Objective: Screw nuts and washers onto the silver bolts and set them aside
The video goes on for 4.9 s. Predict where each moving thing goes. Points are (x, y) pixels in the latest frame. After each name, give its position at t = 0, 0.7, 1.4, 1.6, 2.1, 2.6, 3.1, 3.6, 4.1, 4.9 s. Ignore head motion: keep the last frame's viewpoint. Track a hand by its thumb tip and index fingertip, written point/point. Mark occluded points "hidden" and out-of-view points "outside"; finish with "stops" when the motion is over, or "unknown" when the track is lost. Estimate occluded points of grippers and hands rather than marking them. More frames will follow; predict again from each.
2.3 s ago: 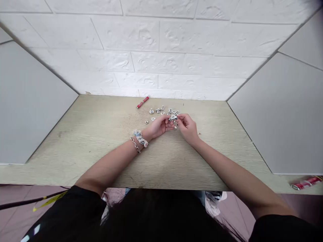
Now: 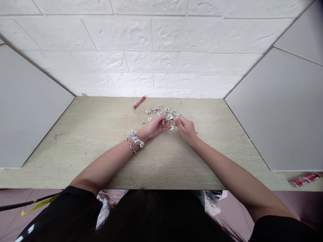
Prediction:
right hand: (174, 120)/(175, 124) (174, 121)/(173, 122) (172, 122)/(171, 119) (176, 119)/(176, 126) (173, 123)/(171, 118) (176, 120)/(174, 119) (172, 123)/(171, 118) (173, 123)/(172, 117) (172, 122)/(177, 127) (173, 123)/(172, 119)

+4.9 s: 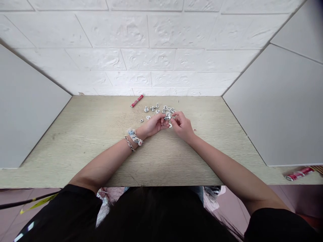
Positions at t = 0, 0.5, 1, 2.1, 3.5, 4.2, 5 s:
right hand: (171, 121)/(170, 117) (174, 117)/(175, 124) (169, 121)/(168, 118) (172, 117)/(174, 126) (170, 121)/(170, 122) (169, 124)/(168, 117) (171, 120)/(171, 126)

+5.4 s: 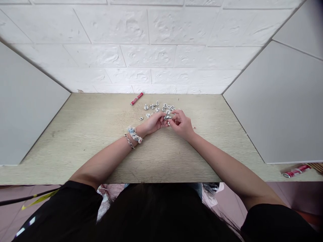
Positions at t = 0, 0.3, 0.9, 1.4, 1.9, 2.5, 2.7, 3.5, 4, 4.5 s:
right hand: (168, 122)/(170, 114) (169, 122)/(167, 117) (170, 121)/(169, 118) (171, 116)/(173, 126) (170, 121)/(167, 117) (169, 120)/(172, 119) (169, 121)/(168, 116) (169, 119)/(168, 122) (169, 122)/(167, 118) (168, 123)/(167, 118)

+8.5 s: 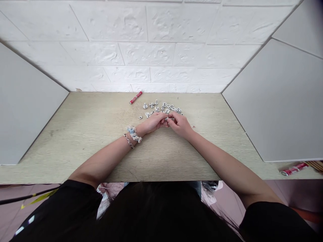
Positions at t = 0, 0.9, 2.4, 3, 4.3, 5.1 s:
silver bolt with washer and nut: (169, 119) (168, 120) (168, 120) (204, 101) (217, 110) (217, 110)
left hand: (169, 115)/(162, 121) (170, 116)/(167, 122) stops
right hand: (168, 120)/(167, 120) (168, 120)/(167, 122) (168, 121)/(167, 123) (205, 98)/(207, 107) (177, 114)/(175, 110) (169, 107)/(169, 104)

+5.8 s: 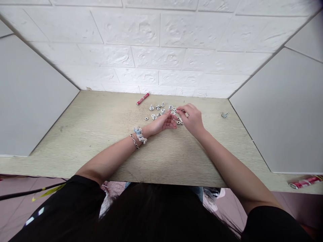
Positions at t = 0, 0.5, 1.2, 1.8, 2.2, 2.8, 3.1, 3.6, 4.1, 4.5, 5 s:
silver bolt: (177, 111) (174, 117) (169, 114) (171, 114) (173, 115) stops
left hand: (171, 109)/(177, 121) (176, 115)/(174, 123) (167, 108)/(168, 118) (170, 109)/(170, 118) (173, 113)/(172, 118) (177, 119)/(177, 120) (178, 121)/(175, 124) (178, 120)/(175, 123) (174, 115)/(176, 119) (176, 117)/(178, 116) (174, 116)/(176, 115)
right hand: (177, 111)/(175, 111) (174, 118)/(173, 117) (173, 124)/(171, 125) (173, 126)/(174, 124) (175, 119)/(173, 120) (176, 116)/(172, 113) stops

